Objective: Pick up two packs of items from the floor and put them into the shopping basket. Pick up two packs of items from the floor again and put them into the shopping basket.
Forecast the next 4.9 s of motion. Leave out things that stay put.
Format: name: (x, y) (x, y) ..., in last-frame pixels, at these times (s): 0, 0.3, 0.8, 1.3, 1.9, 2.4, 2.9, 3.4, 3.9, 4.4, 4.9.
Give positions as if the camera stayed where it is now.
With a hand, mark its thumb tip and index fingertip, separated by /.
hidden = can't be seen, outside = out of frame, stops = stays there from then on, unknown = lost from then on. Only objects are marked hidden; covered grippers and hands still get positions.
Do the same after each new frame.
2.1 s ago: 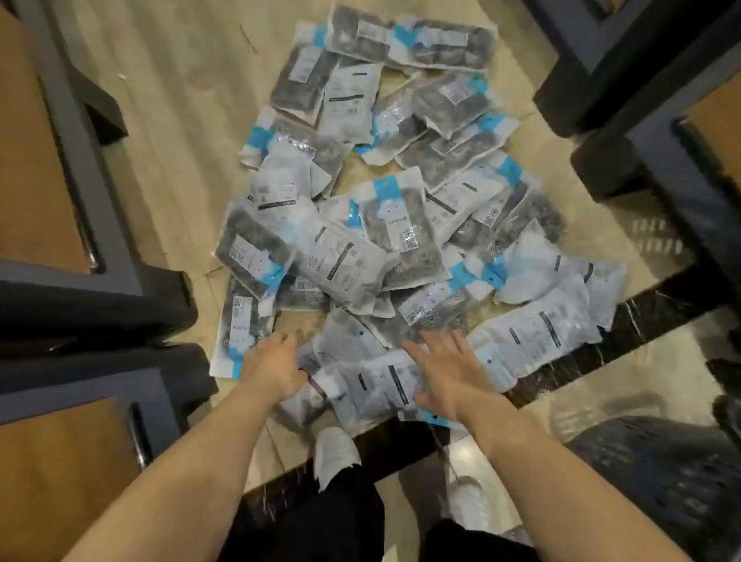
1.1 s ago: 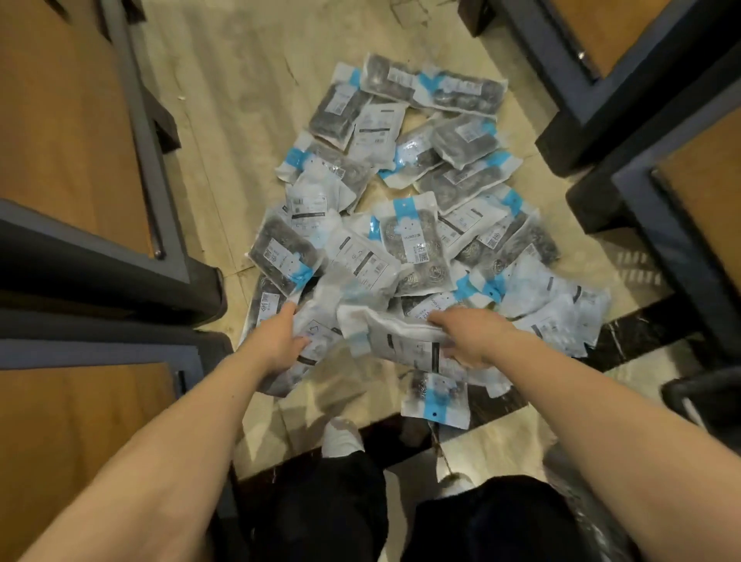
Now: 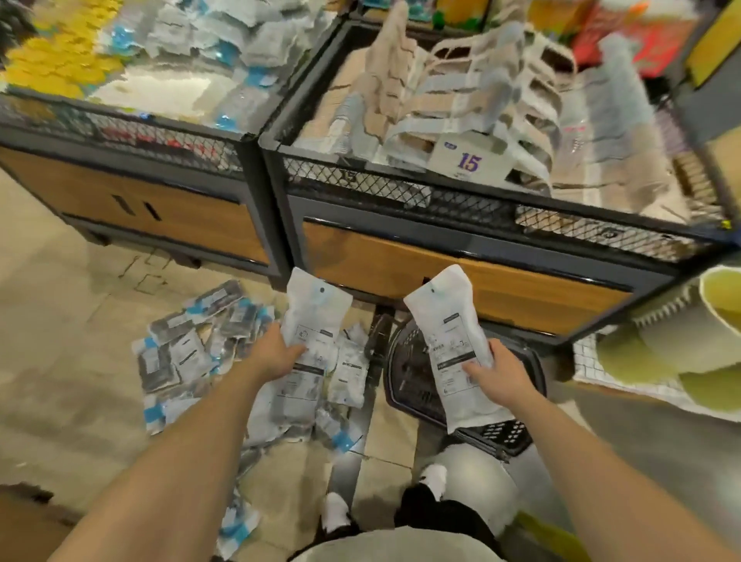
white pack of steel scourers: (299, 353) (398, 336) (476, 357) (460, 375) (437, 384) (432, 387) (443, 386) (436, 379) stops
white pack of steel scourers: (457, 348) (572, 394) (605, 403) (513, 395) (477, 397) (472, 403) (483, 398) stops
left hand: (304, 345)/(281, 332) (408, 329)/(387, 322) (488, 348)/(468, 341) (470, 361)/(452, 362) (444, 374)/(430, 371) (439, 384)/(426, 380) (447, 383)/(437, 376) (468, 348)/(454, 337) (420, 344)/(401, 325) (298, 404)/(275, 385) (261, 425)/(243, 419)
right hand: (464, 360)/(473, 351) (576, 411)/(590, 404) (614, 413)/(620, 409) (517, 398)/(525, 402) (478, 400)/(485, 403) (475, 409)/(484, 410) (487, 400)/(495, 395) (527, 356)/(529, 347) (522, 345)/(520, 323) (398, 355)/(395, 332) (308, 383)/(308, 368)

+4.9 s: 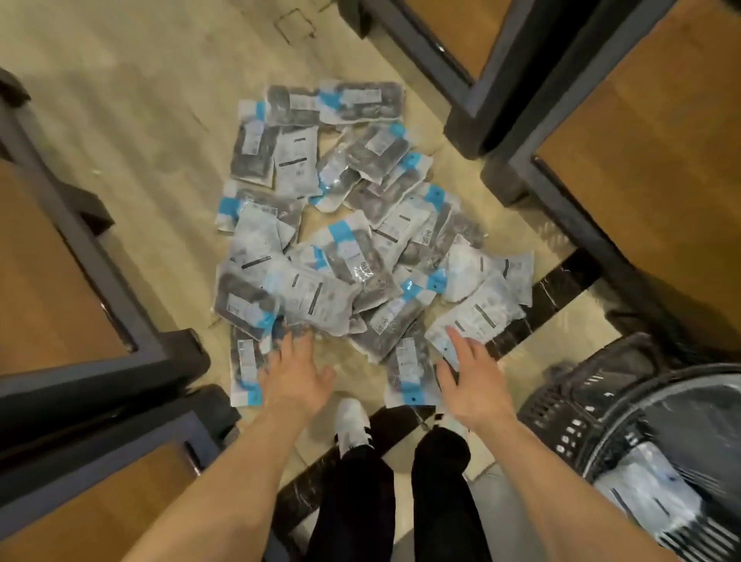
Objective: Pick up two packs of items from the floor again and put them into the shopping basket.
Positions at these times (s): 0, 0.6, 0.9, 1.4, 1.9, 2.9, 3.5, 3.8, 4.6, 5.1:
white pack of steel scourers: (310, 295) (310, 295) (311, 295) (300, 325) (55, 410) outside outside outside (638, 500) (591, 440)
blue-tabbed pack of steel scourers: (391, 315) (391, 315) (388, 316) (398, 334) (477, 371) hidden hidden outside outside (643, 511)
left hand: (330, 363)/(310, 328) (333, 304)/(327, 320) (333, 304)/(336, 317) (302, 315)/(295, 328) (35, 486)/(61, 413) unknown
right hand: (440, 357)/(450, 324) (389, 325)/(422, 315) (384, 321)/(414, 318) (396, 332)/(410, 326) (554, 347)/(600, 258) unknown

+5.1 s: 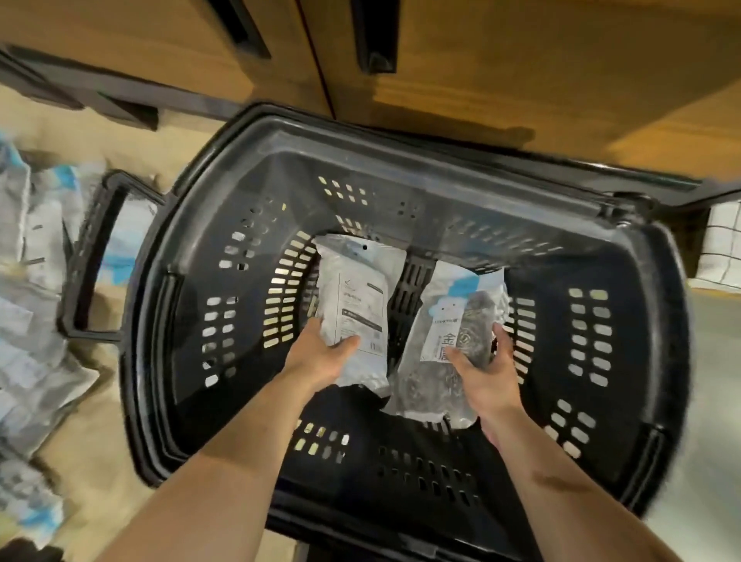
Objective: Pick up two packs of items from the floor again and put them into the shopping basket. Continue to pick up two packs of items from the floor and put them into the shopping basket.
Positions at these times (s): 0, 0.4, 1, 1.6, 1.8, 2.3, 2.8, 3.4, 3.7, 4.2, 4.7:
blue-tabbed pack of steel scourers: (446, 345) (445, 343) (427, 330) stops
left hand: (357, 339)/(335, 326) (341, 349)/(320, 326) (334, 367)/(311, 322) unknown
right hand: (446, 351)/(492, 324) (459, 361)/(503, 334) (472, 359)/(492, 295) unknown

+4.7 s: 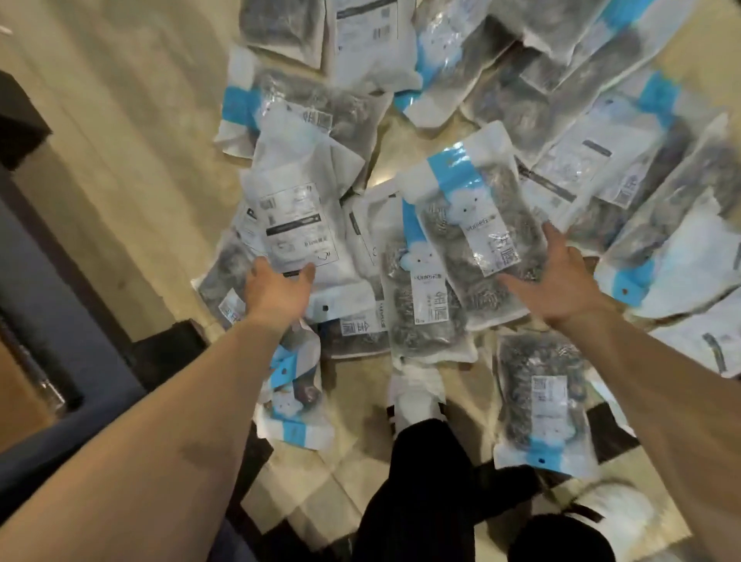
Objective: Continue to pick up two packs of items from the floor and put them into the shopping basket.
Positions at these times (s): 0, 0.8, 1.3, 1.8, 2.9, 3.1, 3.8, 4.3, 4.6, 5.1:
white pack of steel scourers: (303, 238) (326, 251) (162, 547) hidden hidden hidden hidden hidden outside outside
blue-tabbed pack of steel scourers: (480, 226) (505, 248) hidden hidden hidden hidden hidden hidden outside outside
left hand: (311, 264)/(265, 260) (340, 252)/(310, 247) unknown
right hand: (496, 277)/(545, 223) (499, 291)/(566, 233) unknown

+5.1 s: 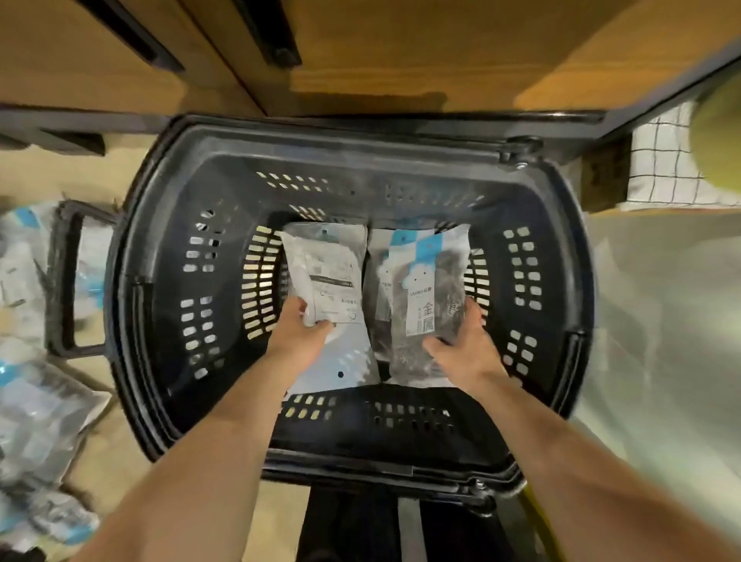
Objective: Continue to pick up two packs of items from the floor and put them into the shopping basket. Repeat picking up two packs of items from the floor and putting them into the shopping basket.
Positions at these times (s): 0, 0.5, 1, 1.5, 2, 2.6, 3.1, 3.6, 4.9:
white pack of steel scourers: (330, 313) (333, 299) (325, 299) stops
blue-tabbed pack of steel scourers: (426, 305) (406, 298) (405, 289) stops
blue-tabbed pack of steel scourers: (39, 393) (39, 393) (39, 393) (39, 393) (39, 393) (39, 393) (39, 393) (39, 393) outside
left hand: (330, 319)/(313, 303) (311, 321)/(299, 310) (185, 430)/(155, 369) unknown
right hand: (432, 339)/(463, 297) (423, 337)/(451, 300) (440, 418)/(445, 303) unknown

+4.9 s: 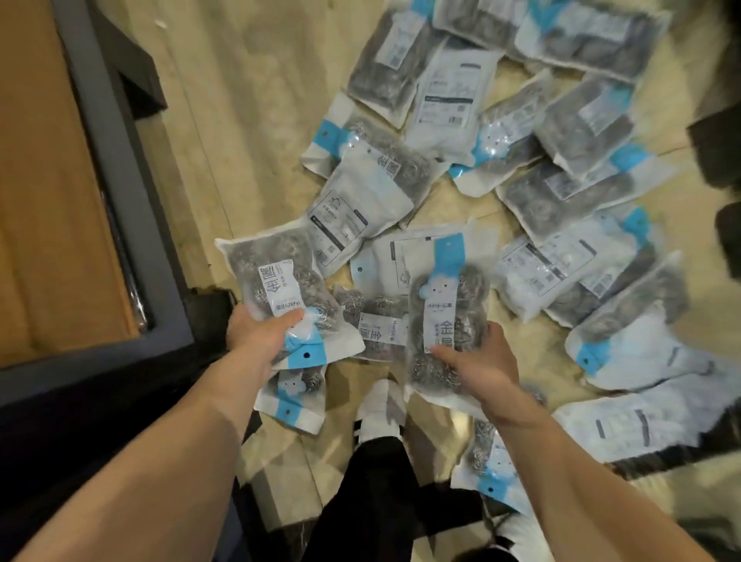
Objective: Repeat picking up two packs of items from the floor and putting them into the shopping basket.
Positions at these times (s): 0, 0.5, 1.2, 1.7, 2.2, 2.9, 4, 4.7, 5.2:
blue-tabbed pack of steel scourers: (287, 295) hidden hidden hidden hidden hidden outside outside outside
blue-tabbed pack of steel scourers: (448, 319) hidden hidden hidden hidden hidden outside outside outside

